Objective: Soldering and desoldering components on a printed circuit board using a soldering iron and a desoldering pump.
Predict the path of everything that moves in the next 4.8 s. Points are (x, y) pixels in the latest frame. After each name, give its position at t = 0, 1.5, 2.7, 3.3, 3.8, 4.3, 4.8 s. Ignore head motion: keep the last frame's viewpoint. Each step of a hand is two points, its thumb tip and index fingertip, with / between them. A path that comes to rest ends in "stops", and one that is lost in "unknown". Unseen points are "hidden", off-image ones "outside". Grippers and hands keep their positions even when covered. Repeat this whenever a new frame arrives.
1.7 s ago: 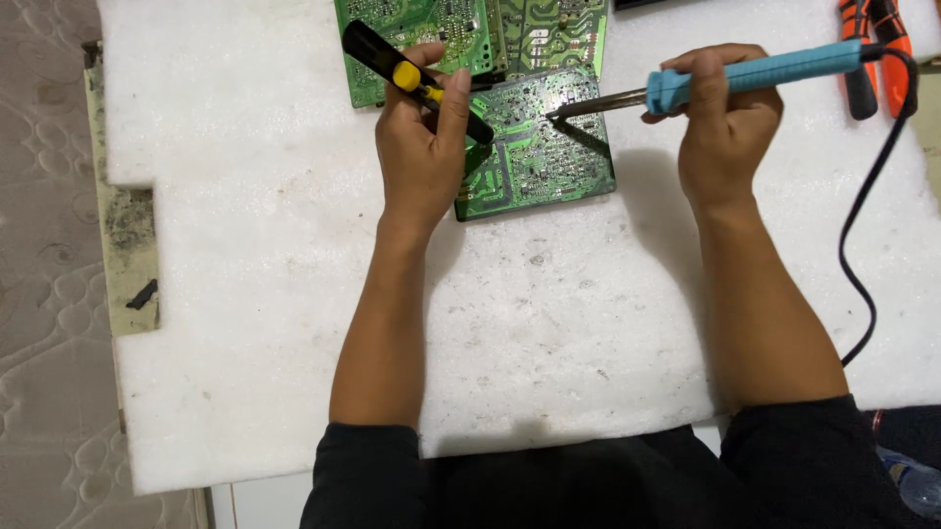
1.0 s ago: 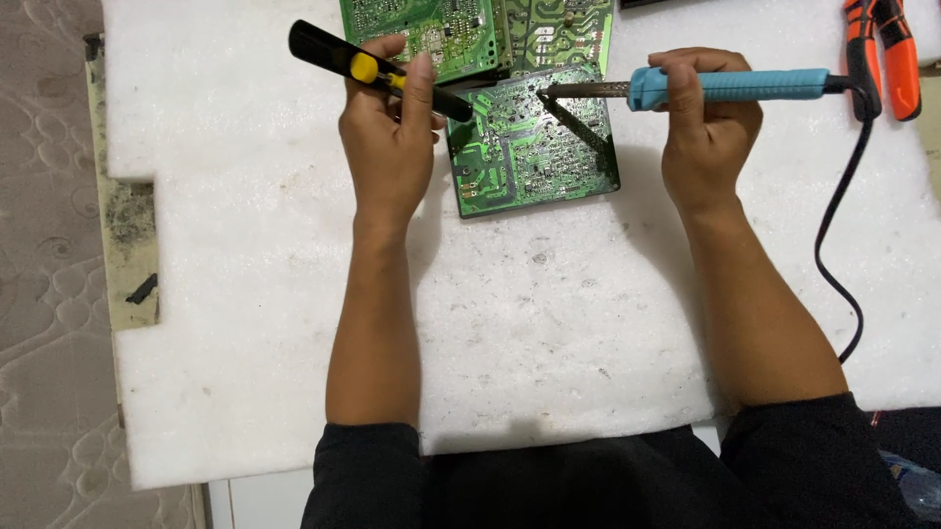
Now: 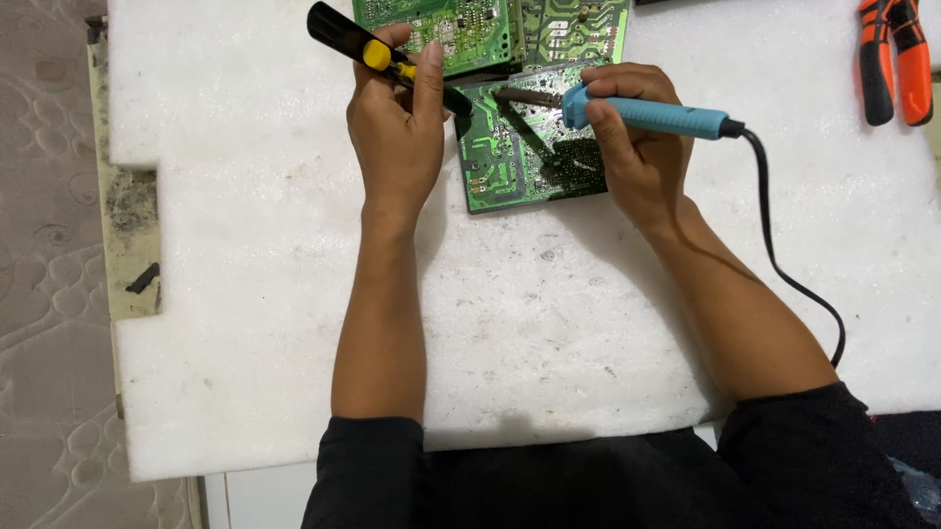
blue soldering iron: (616, 110) (746, 84) (758, 102) (711, 113) (710, 105) stops
black and yellow desoldering pump: (391, 62) (412, 67) (437, 72) (442, 73) (474, 128) (471, 149) (476, 148)
left hand: (433, 54)/(415, 37) (455, 59)/(442, 44) (480, 68)/(465, 47) (486, 74)/(470, 48) (527, 195)/(484, 123) (522, 213)/(484, 78) (522, 210)/(491, 82)
right hand: (596, 103)/(595, 90) (732, 53)/(718, 64) (740, 62)/(727, 77) (685, 85)/(680, 93) (688, 78)/(678, 86) stops

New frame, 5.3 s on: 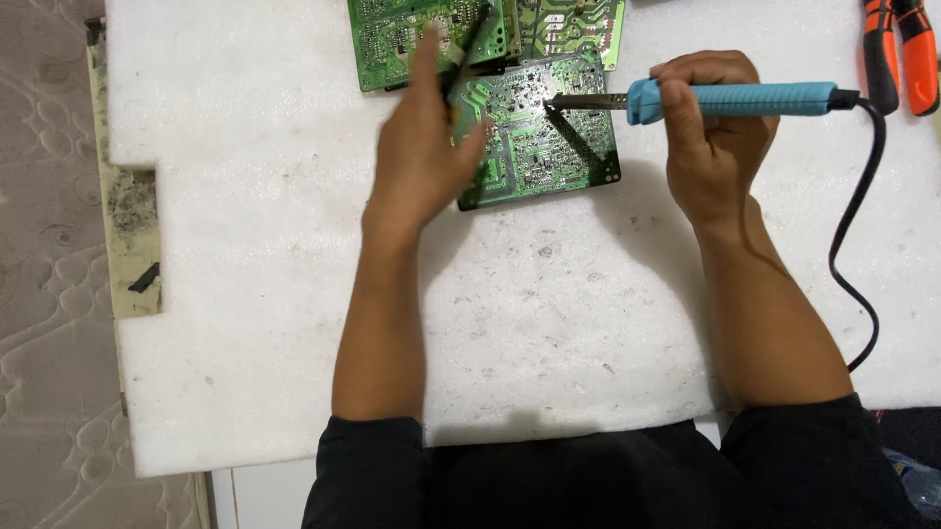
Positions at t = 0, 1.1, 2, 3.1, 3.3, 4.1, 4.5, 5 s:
blue soldering iron: (697, 100) (690, 105) (676, 113) (721, 87) (705, 88) (687, 91) (694, 88) (714, 85)
black and yellow desoldering pump: (448, 81) (420, 64) stops
left hand: (486, 128)/(428, 28) (459, 64)/(431, 24) stops
right hand: (673, 77)/(670, 79) (666, 86)/(658, 84) (651, 95)/(647, 95) (698, 57)/(692, 62) (683, 65)/(682, 64) (665, 73)/(667, 66) (669, 69)/(674, 63) (690, 62)/(692, 59)

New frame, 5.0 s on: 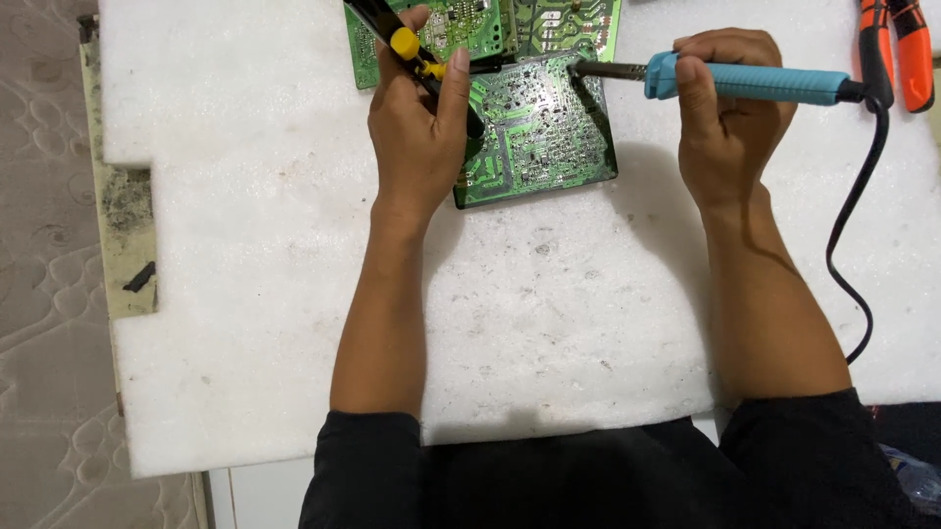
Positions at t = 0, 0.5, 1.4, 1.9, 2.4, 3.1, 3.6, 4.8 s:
blue soldering iron: (712, 79) (662, 91) (642, 106) (663, 86) (657, 75) (703, 59) (701, 64) (672, 87)
black and yellow desoldering pump: (416, 56) (356, 50) (362, 48) (365, 53) (414, 66) (394, 58) (401, 54) (404, 57)
left hand: (458, 57)/(426, 14) (394, 40)/(363, 8) (400, 42)/(372, 10) (402, 40)/(380, 10) (451, 59)/(427, 27) (435, 53)/(420, 28) (436, 47)/(428, 35) (445, 51)/(430, 30)
right hand: (688, 55)/(690, 52) (641, 73)/(636, 69) (616, 88)/(616, 87) (657, 60)/(637, 72) (655, 49)/(645, 67) (708, 26)/(691, 47) (702, 34)/(693, 51) (669, 55)/(658, 73)

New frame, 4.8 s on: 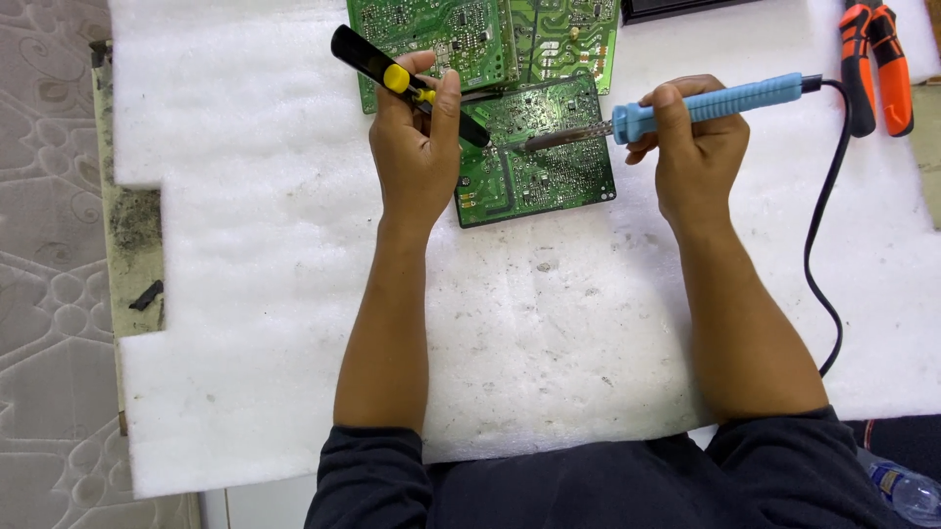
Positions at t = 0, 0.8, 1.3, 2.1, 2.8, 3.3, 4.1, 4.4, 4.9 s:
blue soldering iron: (665, 116) (687, 105) (671, 118) (701, 103) (672, 113) (670, 112) (711, 91) (729, 84) (683, 100)
black and yellow desoldering pump: (412, 88) (414, 89) (414, 90) (423, 96) (414, 96) (409, 95) (423, 96) (396, 91) (391, 91)
left hand: (451, 83)/(436, 63) (450, 83)/(438, 65) (452, 87)/(439, 67) (454, 86)/(458, 77) (448, 86)/(446, 72) (438, 81)/(435, 69) (456, 87)/(450, 74) (429, 82)/(419, 61) (427, 81)/(412, 62)
right hand: (662, 87)/(652, 102) (686, 77)/(671, 95) (665, 91)/(657, 105) (701, 73)/(685, 91) (670, 81)/(653, 101) (672, 77)/(652, 99) (716, 62)/(698, 78) (735, 53)/(721, 67) (682, 75)/(673, 86)

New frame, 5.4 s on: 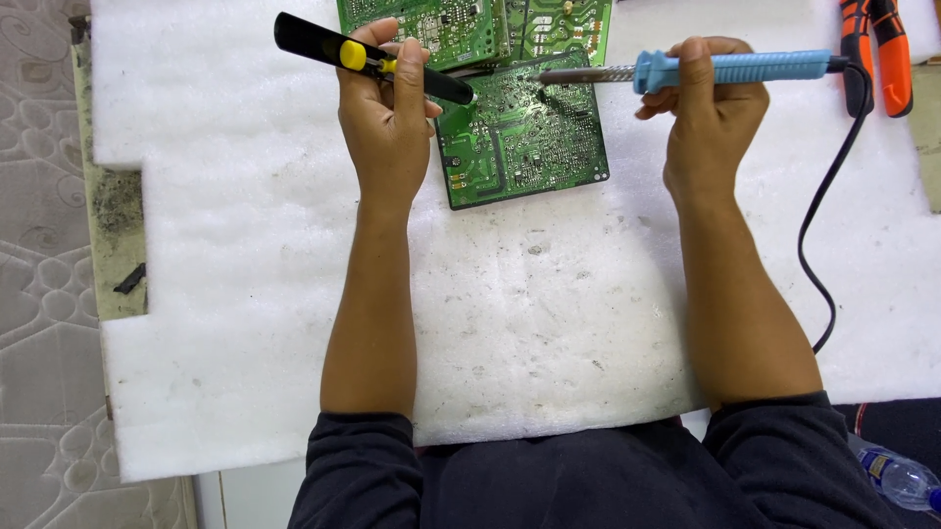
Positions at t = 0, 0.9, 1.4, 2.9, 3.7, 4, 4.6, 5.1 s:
blue soldering iron: (687, 71) (731, 66) (727, 70) (685, 72) (603, 96) (606, 96) (627, 97) (672, 86)
black and yellow desoldering pump: (375, 62) (407, 70) (394, 61) (361, 59) stops
left hand: (410, 53)/(398, 33) (442, 59)/(441, 49) (429, 49)/(423, 37) (402, 49)/(385, 30) (401, 48)/(382, 29) (404, 50)/(383, 28) (399, 50)/(385, 32) (406, 50)/(394, 33)
right hand: (692, 41)/(679, 57) (753, 18)/(712, 56) (757, 22)/(715, 60) (699, 41)/(678, 57) (599, 80)/(592, 78) (601, 81)/(594, 80) (626, 76)/(614, 80) (682, 53)/(660, 73)

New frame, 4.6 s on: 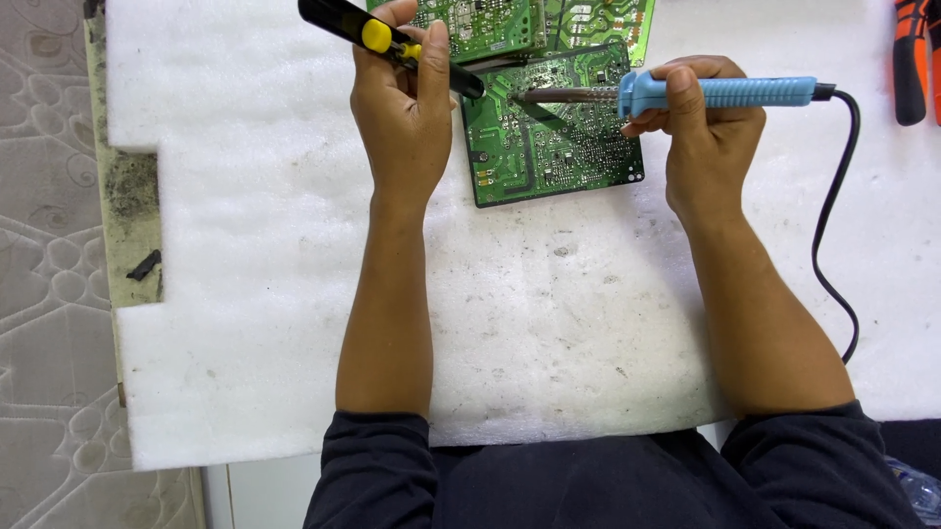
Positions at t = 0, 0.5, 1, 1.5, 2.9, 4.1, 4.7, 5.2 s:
blue soldering iron: (673, 94) (722, 84) (760, 75) (766, 65) (770, 64) (744, 73) (740, 74) (721, 80)
black and yellow desoldering pump: (394, 44) (400, 45) (414, 48) (419, 47) (417, 48) (408, 45) (409, 45) (419, 47)
left hand: (435, 36)/(420, 15) (443, 36)/(430, 17) (453, 40)/(410, 1) (464, 42)/(426, 1) (459, 42)/(425, 3) (439, 32)/(411, 9) (439, 33)/(410, 7) (455, 36)/(432, 6)
right hand: (675, 71)/(659, 75) (738, 48)/(709, 69) (778, 39)/(747, 54) (791, 31)/(761, 44) (783, 28)/(756, 47) (769, 29)/(729, 60) (768, 26)/(720, 64) (742, 36)/(698, 70)

